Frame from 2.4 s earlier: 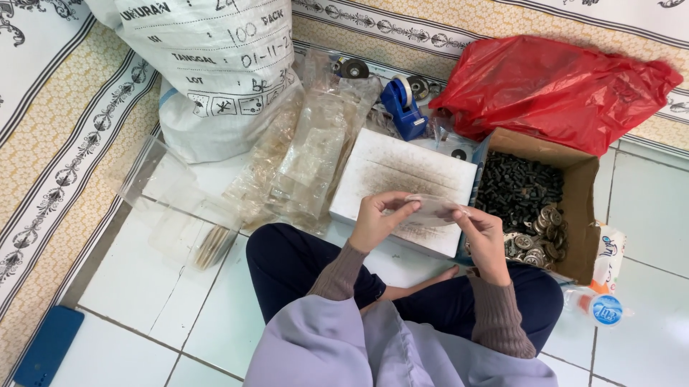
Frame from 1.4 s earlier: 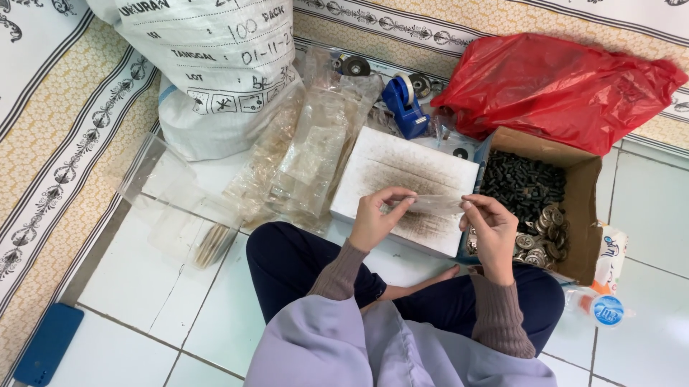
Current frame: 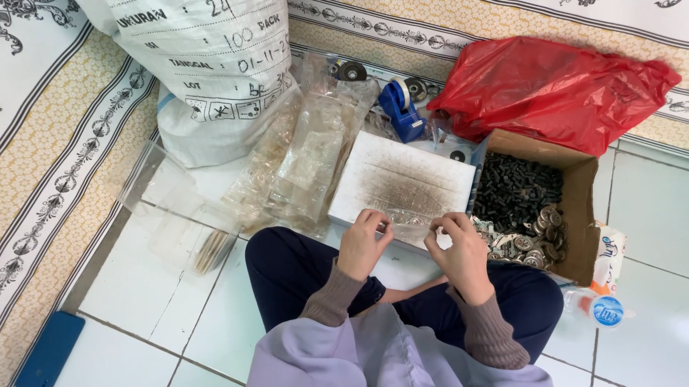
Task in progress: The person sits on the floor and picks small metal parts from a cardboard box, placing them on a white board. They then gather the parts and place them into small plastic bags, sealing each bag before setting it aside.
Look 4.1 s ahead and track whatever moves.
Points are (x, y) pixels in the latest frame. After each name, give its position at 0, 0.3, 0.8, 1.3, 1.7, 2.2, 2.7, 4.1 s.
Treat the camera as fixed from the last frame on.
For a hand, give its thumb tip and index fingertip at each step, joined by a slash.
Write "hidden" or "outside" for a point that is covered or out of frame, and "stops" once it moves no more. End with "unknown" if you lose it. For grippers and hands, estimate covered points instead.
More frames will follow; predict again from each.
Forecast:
small clear plastic bag: (410, 225) (417, 227) (425, 225) (430, 221) (426, 223) (419, 229) stops
left hand: (387, 227)/(387, 225) (396, 238)/(396, 233) (406, 227)/(407, 223) (406, 221)/(405, 223) (405, 218)/(401, 221) (399, 229)/(396, 235) (405, 230)/(402, 228) (400, 228)/(396, 227)
right hand: (436, 231)/(433, 228) (443, 227)/(439, 223) (449, 231)/(446, 227) (452, 229)/(456, 223) (447, 228)/(453, 235) (443, 238)/(444, 237) (451, 228)/(449, 226) (447, 231)/(441, 220)

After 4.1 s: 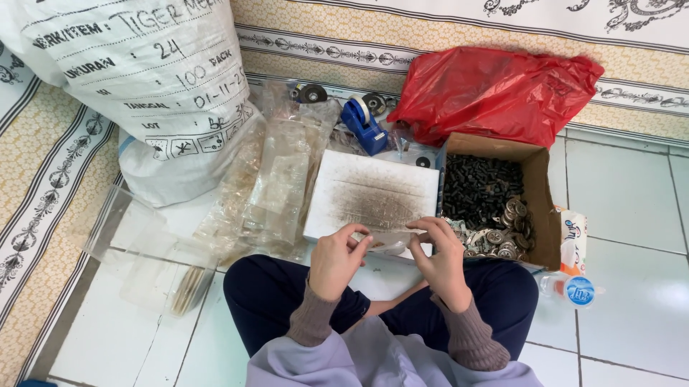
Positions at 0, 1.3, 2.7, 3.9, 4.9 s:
small clear plastic bag: (390, 238) (402, 225) (411, 216) (402, 225) (403, 233)
left hand: (371, 238)/(368, 238) (388, 220)/(392, 208) (392, 210)/(401, 205) (388, 215)/(391, 185) (392, 221)/(401, 214)
right hand: (416, 235)/(409, 226) (414, 230)/(427, 187) (432, 218)/(425, 205) (445, 223)/(425, 239) (424, 229)/(419, 219)

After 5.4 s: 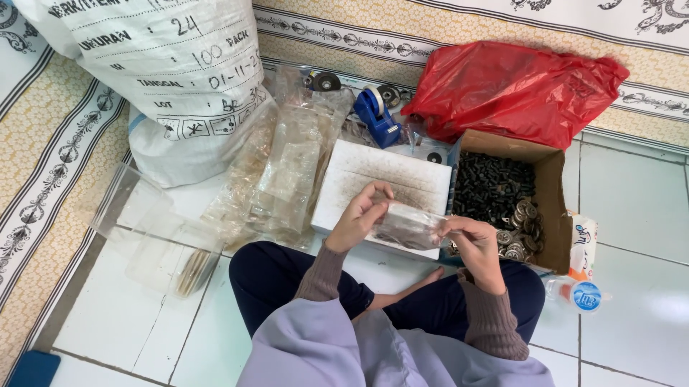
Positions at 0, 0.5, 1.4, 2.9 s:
left hand: (383, 204)/(392, 197) (409, 212)/(414, 204) (395, 224)/(401, 223) (404, 214)/(423, 198)
right hand: (441, 228)/(437, 236) (456, 226)/(443, 223) (445, 229)/(442, 230) (443, 217)/(432, 217)

